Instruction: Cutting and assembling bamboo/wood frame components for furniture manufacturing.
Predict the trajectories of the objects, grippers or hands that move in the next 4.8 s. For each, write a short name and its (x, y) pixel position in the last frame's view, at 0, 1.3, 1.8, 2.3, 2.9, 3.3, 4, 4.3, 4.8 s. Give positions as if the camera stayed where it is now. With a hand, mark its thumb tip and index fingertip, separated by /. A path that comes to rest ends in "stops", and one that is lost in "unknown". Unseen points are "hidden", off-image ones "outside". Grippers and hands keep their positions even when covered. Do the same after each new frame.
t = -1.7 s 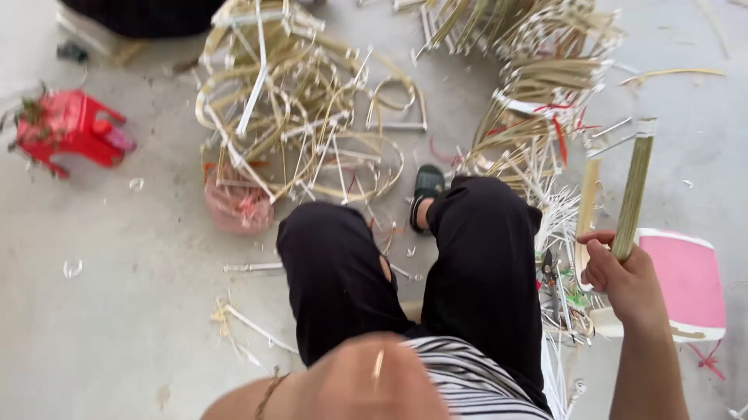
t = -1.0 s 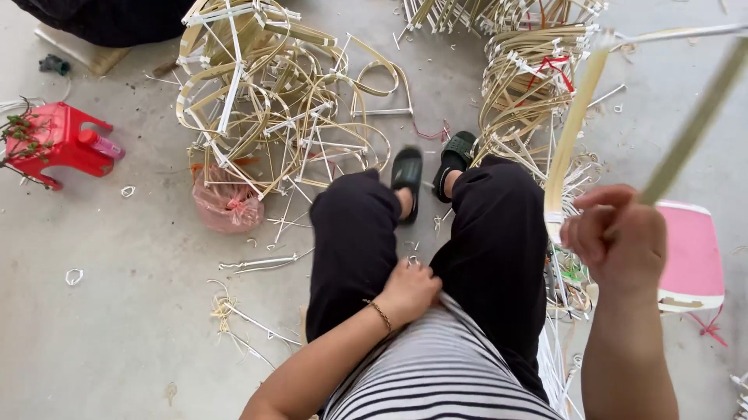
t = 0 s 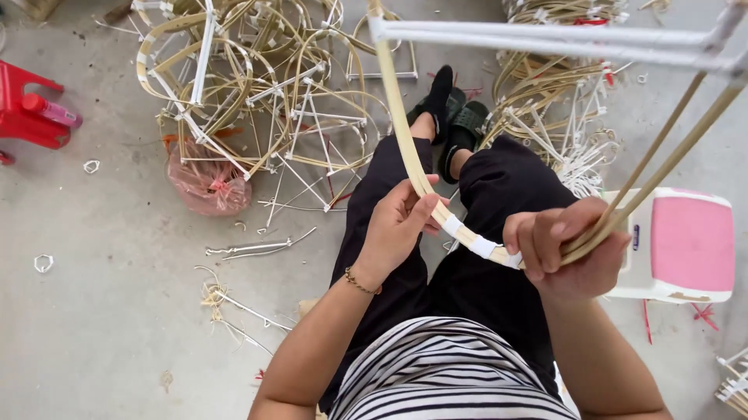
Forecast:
U-shaped bamboo frame with white crossbar: (538, 140) (450, 199) (435, 189) (436, 200) (444, 229) (440, 226) (441, 178) (442, 207) (429, 228)
left hand: (432, 199)/(438, 179) (415, 191)/(414, 162) (413, 187)/(405, 166) (407, 197)/(401, 182) (420, 206)/(407, 226) (426, 217)/(412, 236) (430, 209)/(413, 222) (420, 280)/(409, 266) (365, 187)/(362, 177)
right hand: (640, 232)/(569, 232) (507, 183)/(499, 151) (455, 198)/(458, 168) (464, 204)/(465, 185) (486, 233)/(483, 249) (481, 236)/(475, 249) (516, 169)/(499, 168) (518, 170)/(484, 177) (515, 192)/(498, 225)

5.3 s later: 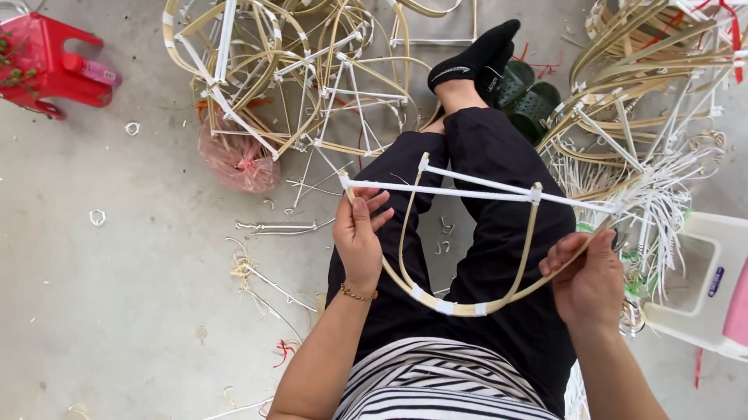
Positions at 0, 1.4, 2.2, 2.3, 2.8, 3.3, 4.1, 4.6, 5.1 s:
U-shaped bamboo frame with white crossbar: (467, 245) (453, 313) (434, 312) (439, 312) (474, 315) (394, 284) (441, 369) (439, 377) (409, 328)
red-handled pruning shears: (636, 275) (636, 275) (636, 275) (636, 275) (636, 275) (610, 296) (563, 344) (537, 338) (552, 280)
left hand: (363, 201)/(373, 186) (509, 321)/(512, 310) (508, 367)/(496, 348) (506, 366)/(498, 346) (486, 339)/(509, 288) (397, 188)/(406, 165) (474, 292)/(492, 293) (467, 297)/(482, 298) (404, 230)/(416, 215)
right hand: (607, 235)/(564, 250) (553, 333)/(531, 354) (513, 358)/(515, 370) (511, 358)/(515, 368) (607, 259)/(608, 255) (566, 312)/(599, 315) (533, 396)/(520, 307) (521, 383)/(509, 306) (503, 326)/(497, 292)

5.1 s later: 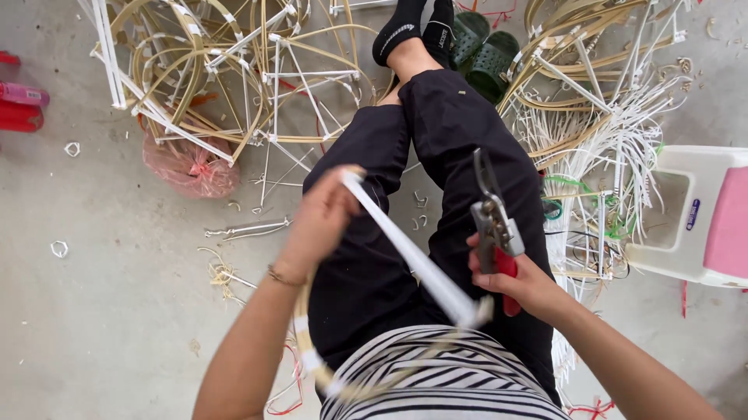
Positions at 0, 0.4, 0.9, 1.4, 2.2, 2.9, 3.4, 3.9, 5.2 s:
U-shaped bamboo frame with white crossbar: (386, 297) (366, 332) (400, 337) (395, 334) (405, 341) (267, 60) (279, 37) stops
U-shaped bamboo frame with white crossbar: hidden hidden hidden hidden hidden hidden (551, 137) (572, 108) (431, 218)
red-handled pruning shears: (496, 228) (473, 207) (494, 263) (492, 281) (499, 284) (614, 186) (544, 196) hidden hidden
left hand: (359, 199)/(370, 182) (367, 269)/(387, 250) (415, 248)/(426, 253) (421, 254)/(426, 263) (442, 251)/(447, 272) (219, 121)/(242, 125) (365, 190)/(346, 164) (365, 186)/(347, 165) (347, 191)/(333, 160)
right hand: (478, 281)/(470, 247) (445, 263)/(437, 228) (498, 306)/(493, 277) (488, 323)/(489, 302) (504, 332)/(482, 252) (566, 225)/(589, 191) (519, 213)/(545, 196) (537, 161)/(536, 139) (501, 220)/(501, 182)

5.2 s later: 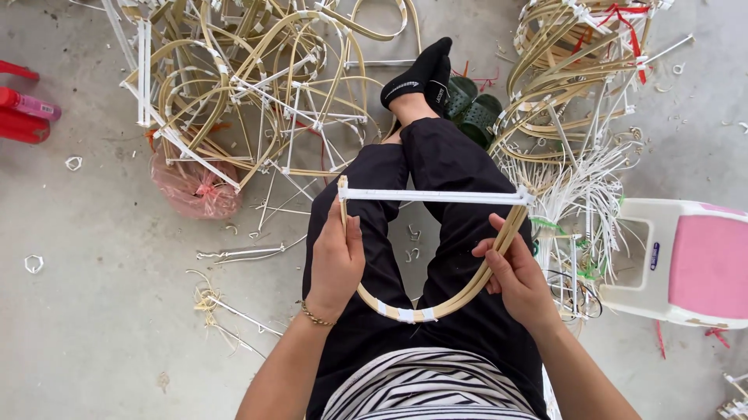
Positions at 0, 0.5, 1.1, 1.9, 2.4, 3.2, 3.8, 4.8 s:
U-shaped bamboo frame with white crossbar: (427, 251) (420, 267) (436, 227) (427, 242) (419, 237) (448, 269) (420, 253) (426, 255)
left hand: (357, 219)/(345, 190) (336, 223)/(342, 219) (400, 265)/(390, 237) (409, 232)/(410, 213) (395, 230)/(395, 214) (450, 293)/(440, 247) (394, 239)/(382, 230) (420, 266)/(423, 238)
right hand: (493, 252)/(491, 219) (472, 306)/(476, 264) (531, 198)/(514, 176) (461, 235)/(462, 213) (462, 239)/(465, 214) (482, 275)/(479, 241) (491, 253)/(478, 225) (439, 270)/(435, 239)

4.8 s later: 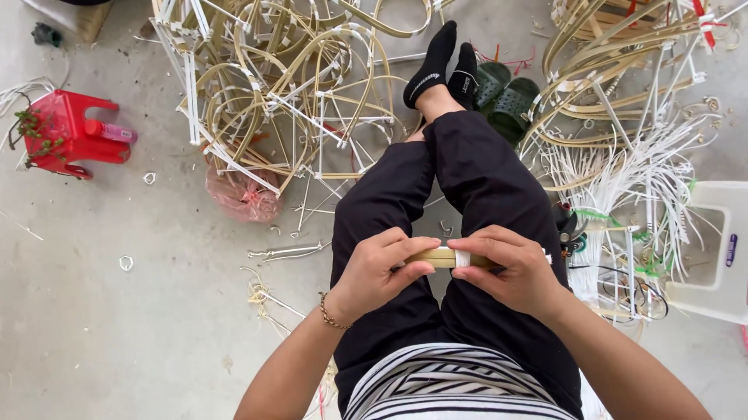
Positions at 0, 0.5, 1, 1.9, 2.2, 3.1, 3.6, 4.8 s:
U-shaped bamboo frame with white crossbar: (450, 257) (376, 155) (327, 90) stops
U-shaped bamboo frame with white crossbar: hidden hidden (573, 165) (444, 223) (452, 257) (467, 277) (450, 289) (367, 316)
left hand: (433, 271)/(437, 242) (331, 178)/(327, 159) (399, 227)/(385, 201) (351, 204)/(373, 220) (354, 237)/(371, 271) (357, 230)/(369, 217) (395, 293)/(387, 264) (459, 255)/(471, 266)
right hand: (456, 274)/(451, 243) (532, 215)/(554, 173) (526, 229)/(528, 211) (527, 252)/(523, 238) (552, 234)/(514, 241) (537, 314)/(511, 325) (558, 274)/(536, 281) (584, 289)/(587, 282)

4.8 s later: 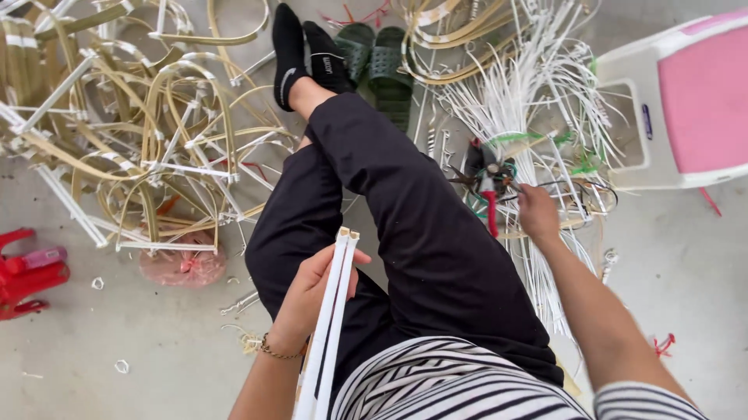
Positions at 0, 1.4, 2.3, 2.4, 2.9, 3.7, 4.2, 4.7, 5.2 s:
U-shaped bamboo frame with white crossbar: (327, 327) (415, 326) (421, 326) (424, 325) (430, 324) (389, 185) (368, 176) (380, 210) (380, 219)
red-handled pruning shears: (487, 187) (404, 310) (407, 293) (408, 292) (414, 284) hidden hidden hidden hidden
left hand: (345, 256)/(364, 259) (324, 313)/(330, 316) (332, 298)/(343, 317) (335, 297)/(347, 315) (344, 295)/(356, 307) (282, 228)/(287, 222) (211, 239)/(244, 223) (260, 290)/(277, 271) (261, 282)/(266, 275)
right hand: (519, 194)/(520, 185) (426, 335)/(431, 322) (431, 339)/(387, 269) (432, 336)/(388, 267) (434, 319)/(399, 263) (480, 195)/(498, 158) (340, 276)/(348, 265) (325, 288)/(307, 254) (327, 281)/(309, 254)

